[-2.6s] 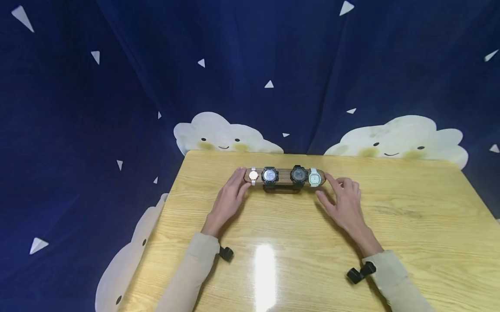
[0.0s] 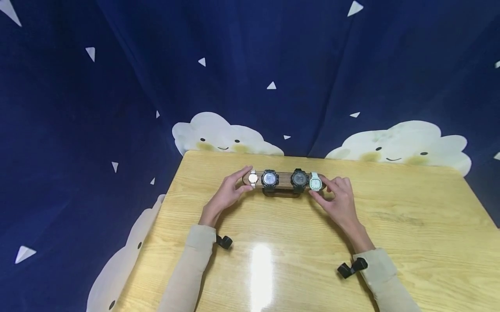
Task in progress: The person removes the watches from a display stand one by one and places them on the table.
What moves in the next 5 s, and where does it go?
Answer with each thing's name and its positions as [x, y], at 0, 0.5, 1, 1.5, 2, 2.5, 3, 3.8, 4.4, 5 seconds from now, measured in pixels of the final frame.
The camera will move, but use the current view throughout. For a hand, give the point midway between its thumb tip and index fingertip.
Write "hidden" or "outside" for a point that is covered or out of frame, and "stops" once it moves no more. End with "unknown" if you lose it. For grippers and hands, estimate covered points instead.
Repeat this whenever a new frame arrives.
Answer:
right hand: [316, 186] [316, 185] [316, 185] [317, 185] [317, 185] [319, 185] [318, 185] [319, 184] [322, 184] [326, 184]

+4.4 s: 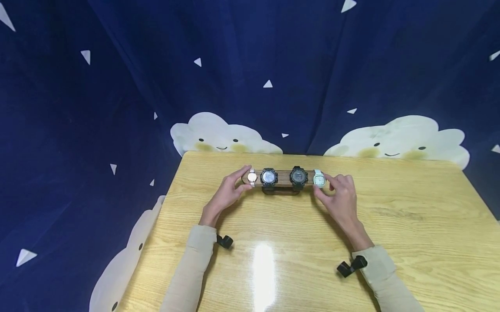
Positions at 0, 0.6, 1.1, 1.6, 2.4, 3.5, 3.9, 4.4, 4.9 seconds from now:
pale mint digital watch: [319, 179] [322, 179] [327, 178] [330, 178] [336, 177] [342, 180] [340, 180] stops
right hand: [321, 180] [325, 181] [330, 179] [332, 179] [338, 179] [344, 180] stops

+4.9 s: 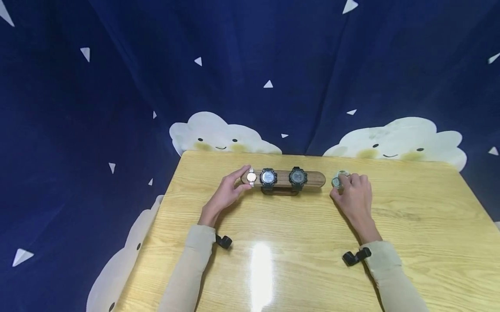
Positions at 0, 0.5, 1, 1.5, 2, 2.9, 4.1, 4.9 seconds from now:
pale mint digital watch: [337, 181] [336, 182] [339, 183] [339, 183] [341, 183] [350, 183] stops
right hand: [341, 182] [339, 182] [340, 183] [340, 183] [338, 179] [331, 176] [310, 184] [303, 182]

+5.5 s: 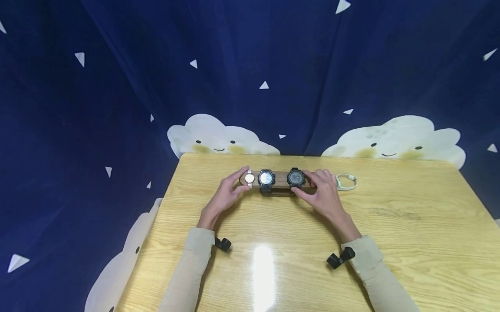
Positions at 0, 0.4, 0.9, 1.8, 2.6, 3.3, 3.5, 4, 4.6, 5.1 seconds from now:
black digital sports watch: [296, 178] [296, 178] [296, 178] [299, 177] [303, 178] [307, 177] [308, 178] [310, 178] [312, 179] [315, 178]
right hand: [299, 182] [298, 181] [299, 182] [302, 182] [306, 184] [310, 183] [312, 184] [314, 184] [317, 184] [318, 182]

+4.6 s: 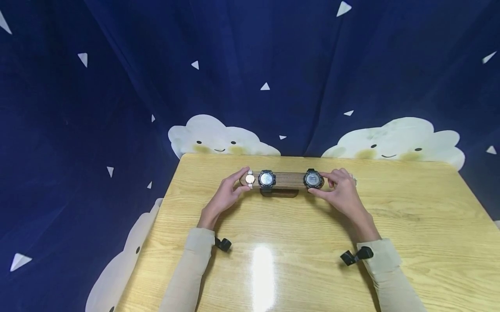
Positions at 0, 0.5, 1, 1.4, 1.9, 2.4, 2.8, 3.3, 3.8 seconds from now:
black digital sports watch: [312, 179] [315, 179] [317, 178] [318, 178] [320, 179] [321, 178] [325, 179] [329, 179] [332, 177]
right hand: [317, 185] [318, 183] [320, 184] [322, 184] [324, 184] [325, 183] [329, 184] [332, 183] [336, 182]

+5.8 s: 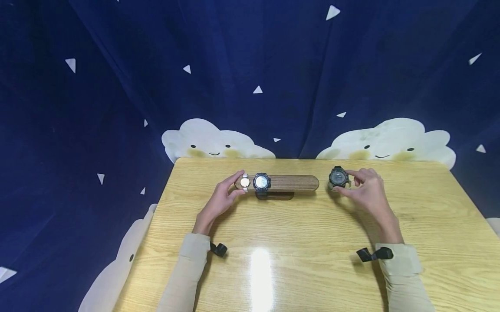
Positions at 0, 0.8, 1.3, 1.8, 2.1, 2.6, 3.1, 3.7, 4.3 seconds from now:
black digital sports watch: [338, 177] [346, 176] [354, 176] [360, 177] [363, 179] [367, 181] stops
right hand: [342, 181] [350, 180] [357, 180] [364, 181] [367, 182] stops

